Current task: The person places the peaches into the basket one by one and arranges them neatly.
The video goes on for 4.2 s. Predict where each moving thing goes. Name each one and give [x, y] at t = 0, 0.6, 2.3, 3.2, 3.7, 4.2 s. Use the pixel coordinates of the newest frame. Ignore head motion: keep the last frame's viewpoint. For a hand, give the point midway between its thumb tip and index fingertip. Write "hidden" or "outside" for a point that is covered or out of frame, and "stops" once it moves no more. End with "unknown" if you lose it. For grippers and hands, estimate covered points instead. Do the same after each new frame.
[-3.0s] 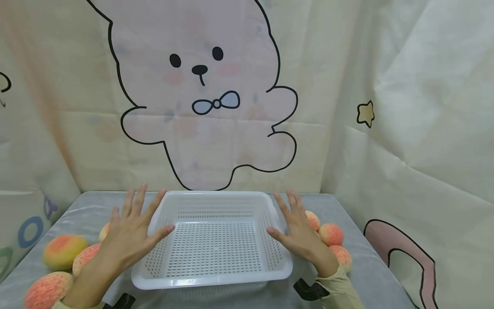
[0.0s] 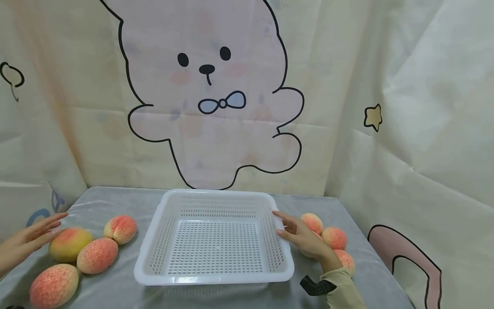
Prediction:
smooth yellow peach with red blush: [71, 245] [71, 245] [58, 231] [87, 207] [110, 199] [132, 194]
left hand: [65, 217] [67, 233] [55, 227] [87, 200] [108, 195] [129, 192]

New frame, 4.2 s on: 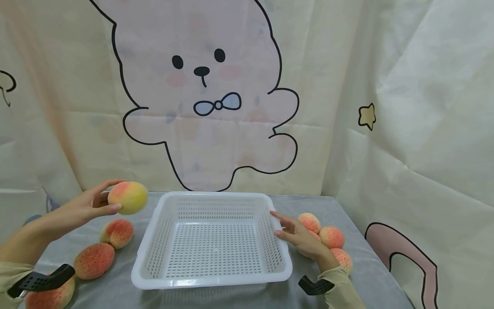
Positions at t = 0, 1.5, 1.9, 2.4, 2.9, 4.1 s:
smooth yellow peach with red blush: [128, 197] [180, 200] [187, 209] [189, 217] [189, 224] [187, 226]
left hand: [125, 195] [182, 198] [187, 208] [191, 217] [191, 221] [178, 199]

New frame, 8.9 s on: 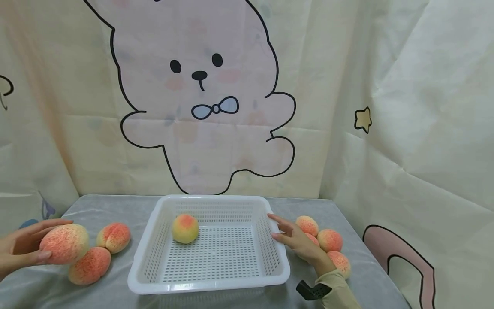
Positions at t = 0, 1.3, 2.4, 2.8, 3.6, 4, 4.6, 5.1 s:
speckled pink and cream peach: hidden [123, 211] [159, 201] [172, 201] [200, 207] [206, 212] [214, 220] [213, 225]

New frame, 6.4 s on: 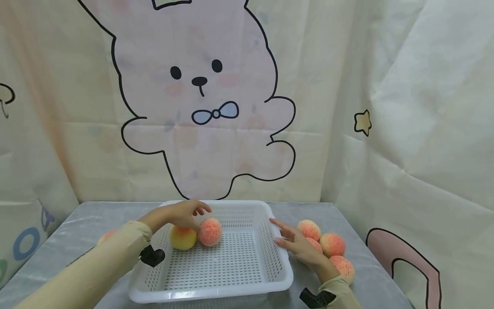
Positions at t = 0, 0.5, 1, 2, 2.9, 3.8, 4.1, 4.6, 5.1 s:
left hand: [209, 224] [194, 208] [172, 206] [127, 212] [93, 235] [84, 260] [86, 263] [91, 265] unknown

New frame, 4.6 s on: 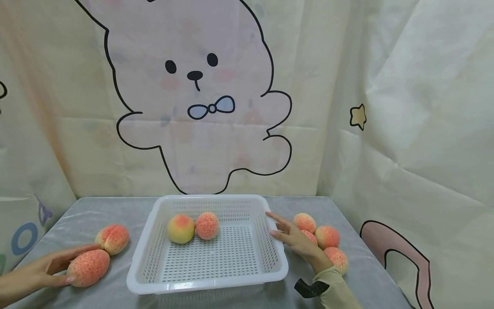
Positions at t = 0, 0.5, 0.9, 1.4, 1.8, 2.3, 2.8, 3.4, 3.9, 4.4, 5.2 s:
speckled reddish pink peach: [88, 268] [86, 267] [84, 266] [86, 253] [97, 241] [113, 230] [125, 218] [144, 207] [163, 203] [179, 201] [202, 203]

